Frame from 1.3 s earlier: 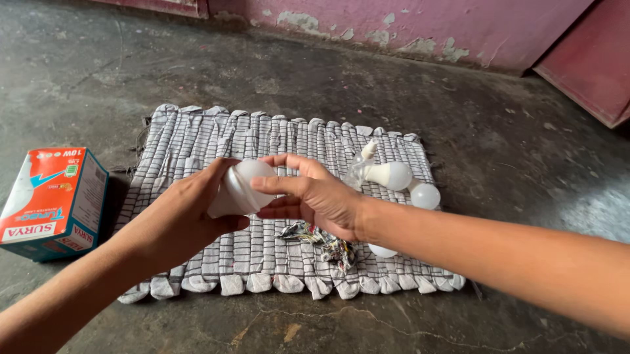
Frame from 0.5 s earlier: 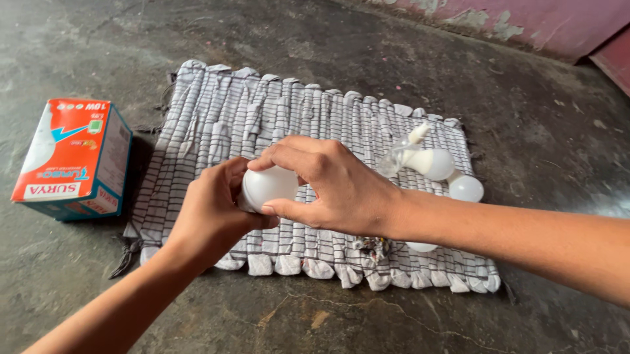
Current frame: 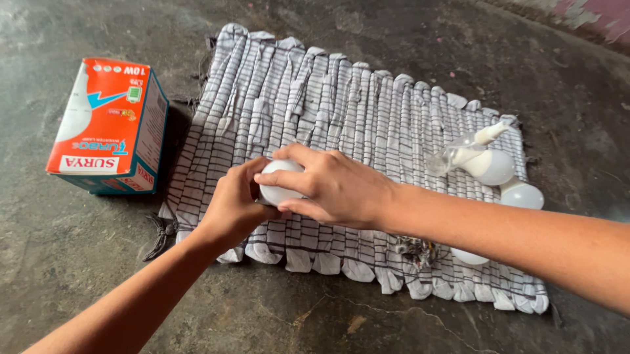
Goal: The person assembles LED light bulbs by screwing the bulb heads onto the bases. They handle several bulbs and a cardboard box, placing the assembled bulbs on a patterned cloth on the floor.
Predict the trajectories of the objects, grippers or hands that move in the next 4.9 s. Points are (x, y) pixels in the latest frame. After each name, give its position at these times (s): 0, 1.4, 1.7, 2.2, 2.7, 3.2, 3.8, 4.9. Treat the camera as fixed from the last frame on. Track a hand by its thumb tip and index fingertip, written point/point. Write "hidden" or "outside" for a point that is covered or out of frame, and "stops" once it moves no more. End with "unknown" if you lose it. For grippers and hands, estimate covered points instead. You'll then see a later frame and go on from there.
white frosted bulb dome: (282, 182) (260, 182) (268, 183) (264, 177) (279, 189) (276, 192) (281, 192) (279, 198)
left hand: (289, 213)/(285, 178) (268, 212)/(271, 191) (289, 197)/(291, 179) (274, 200)/(282, 183) (292, 209)/(293, 186) (289, 210)/(290, 190) (286, 211)/(291, 187) (297, 210)/(290, 186)
right hand: (280, 214)/(263, 183) (250, 204)/(248, 159) (280, 197)/(244, 175) (268, 191)/(253, 159) (280, 208)/(259, 187) (281, 203)/(262, 164) (277, 205)/(265, 166) (282, 221)/(262, 192)

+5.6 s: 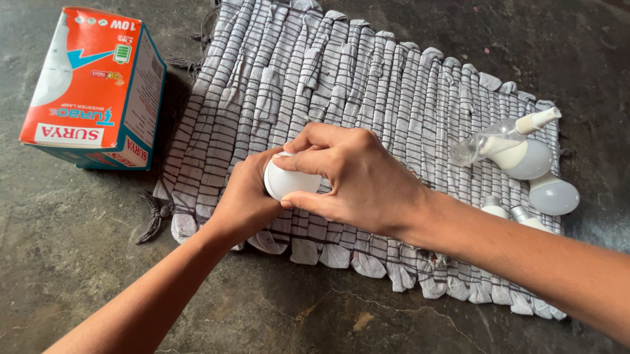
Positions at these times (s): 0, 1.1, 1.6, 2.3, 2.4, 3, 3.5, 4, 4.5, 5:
white frosted bulb dome: (291, 178) (284, 170) (298, 169) (329, 176) (330, 175) (394, 185) (345, 177) (369, 159) (354, 158) (332, 154)
white LED bulb base with metal cap: hidden hidden hidden (291, 176) (291, 174) (344, 165) (347, 146) (418, 142) (397, 163) (303, 155)
left hand: (302, 196)/(302, 169) (299, 189)/(294, 166) (298, 195)/(301, 163) (308, 213)/(308, 191) (310, 212)/(312, 185) (341, 196)/(346, 152) (362, 170)/(372, 103) (368, 125)/(350, 115) (356, 170)/(336, 139) (346, 192)/(318, 143)
right hand: (289, 197)/(279, 169) (292, 194)/(270, 148) (306, 188)/(289, 145) (342, 209)/(334, 145) (343, 213)/(332, 143) (405, 140)/(352, 165) (384, 182)/(375, 136) (422, 141)/(374, 143) (416, 172)/(392, 142) (402, 218)/(400, 175)

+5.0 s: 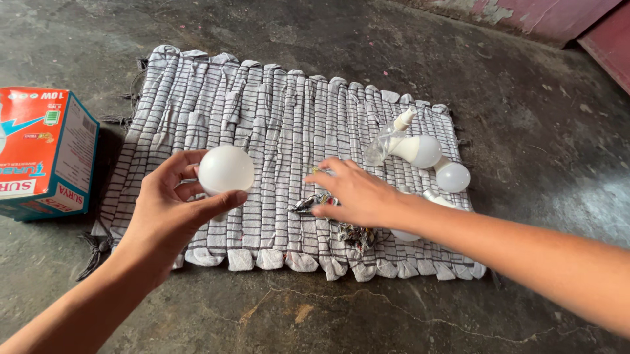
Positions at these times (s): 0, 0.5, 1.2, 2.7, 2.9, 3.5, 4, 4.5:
white frosted bulb dome: (227, 170) (222, 181) (211, 173) (265, 198) (246, 197) (246, 189) (238, 212) (241, 218)
white LED bulb base with metal cap: (201, 175) (213, 210) (212, 204) (231, 187) (221, 182) (223, 192) (201, 194) (216, 190)
multicolored crumpled rag: (345, 221) (336, 209) (276, 205) (337, 188) (337, 188) (337, 188) (337, 188) (314, 214)
left hand: (238, 197)/(220, 165) (245, 210)/(236, 201) (237, 214)/(230, 188) (217, 168)/(226, 170) (204, 165)/(197, 166) (243, 206)/(237, 180) (214, 203)/(212, 191) (244, 199)/(232, 188)
right hand: (313, 214)/(309, 180) (328, 190)/(318, 189) (287, 197)/(277, 195) (270, 155)/(245, 187) (258, 163)/(237, 178) (255, 186)/(241, 166) (270, 233)/(246, 171) (333, 212)/(318, 209)

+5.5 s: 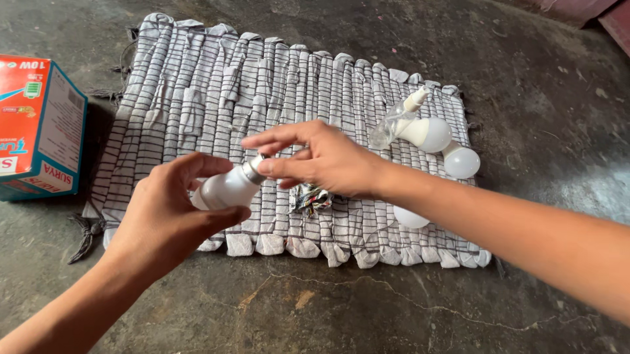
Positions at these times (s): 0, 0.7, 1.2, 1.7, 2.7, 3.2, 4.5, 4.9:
white frosted bulb dome: (202, 198) (233, 172) (237, 186) (255, 176) (265, 147) (243, 165) (270, 183) (241, 165)
white LED bulb base with metal cap: (234, 184) (279, 178) (255, 184) (231, 190) (227, 157) (219, 180) hidden hidden
left hand: (247, 215)/(225, 173) (237, 206)/(225, 157) (246, 220)/(238, 155) (256, 211)/(237, 149) (242, 186)/(240, 129) (247, 202)/(232, 159) (267, 247)/(259, 183) (225, 161)/(241, 159)
right hand: (267, 165)/(247, 143) (290, 180)/(272, 165) (277, 173)/(268, 160) (264, 186)/(254, 155) (268, 164)/(258, 122) (277, 140)/(277, 108) (287, 181)/(259, 171) (325, 210)/(310, 180)

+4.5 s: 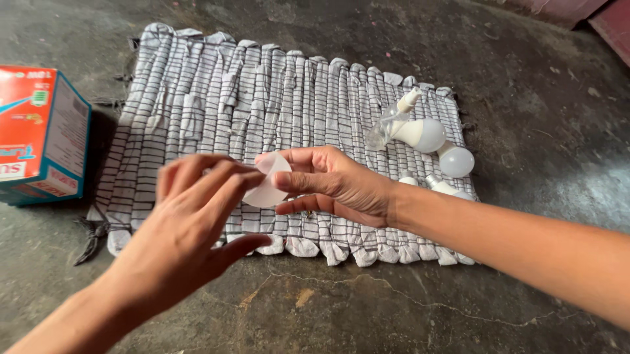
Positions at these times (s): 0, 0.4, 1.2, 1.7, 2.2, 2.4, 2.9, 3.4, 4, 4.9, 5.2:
white frosted bulb dome: (268, 181) (238, 165) (238, 167) (237, 168) hidden hidden hidden hidden hidden hidden hidden
white LED bulb base with metal cap: hidden hidden (190, 207) (190, 207) (190, 207) (209, 197) (246, 236) (250, 264) hidden hidden hidden
multicolored crumpled rag: (307, 213) (307, 213) (247, 156) (315, 188) (328, 178) (315, 176) (253, 184) (260, 156) (328, 223) stops
left hand: (266, 243)/(256, 180) (223, 160)/(239, 158) (274, 212)/(275, 188) (226, 167)/(232, 158) (215, 219)/(180, 169) (213, 233)/(180, 191) (262, 224)/(240, 189) (246, 223)/(224, 183) (233, 216)/(218, 169) (256, 220)/(244, 177) (265, 206)/(243, 170)
right hand: (283, 179)/(257, 171) (324, 208)/(309, 179) (263, 137)/(257, 171) (319, 168)/(309, 177) (329, 165)/(322, 162) (316, 159)/(310, 169) (266, 195)/(267, 198) (320, 157)/(280, 155) (310, 193)/(303, 182) (252, 191)/(239, 189) (263, 181)/(256, 172)

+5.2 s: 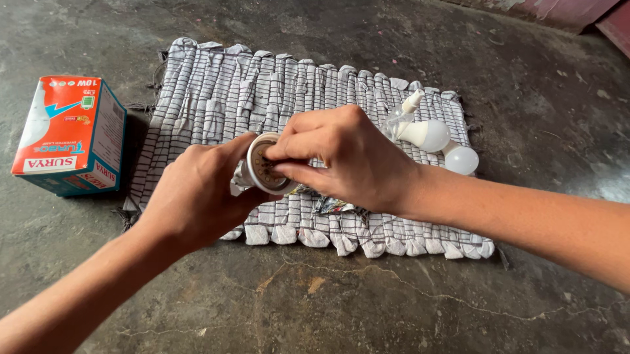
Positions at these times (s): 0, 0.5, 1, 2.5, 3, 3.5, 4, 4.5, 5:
white frosted bulb dome: hidden (219, 240) (219, 240) (255, 189) (272, 189) (238, 196) (237, 194) (239, 199) (238, 221)
white LED bulb base with metal cap: (265, 166) (245, 172) (240, 185) (211, 131) (255, 139) (220, 145) (225, 138) (213, 141) (219, 134)
multicolored crumpled rag: (336, 204) (336, 204) (345, 197) (322, 212) (322, 212) (322, 212) (341, 190) (338, 207) (258, 195)
left hand: (281, 193)/(262, 161) (270, 202)/(262, 165) (262, 206)/(252, 172) (209, 117)/(216, 123) (227, 125)/(244, 147) (193, 129)/(202, 142) (200, 133)/(204, 148) (206, 135)/(210, 152) (214, 135)/(229, 158)
right hand: (280, 169)/(274, 161) (323, 158)/(314, 140) (350, 175)/(328, 178) (311, 193)/(299, 162) (272, 226)/(275, 203) (309, 168)/(319, 150) (349, 182)/(339, 168) (361, 206)/(351, 202) (259, 217)/(235, 202)

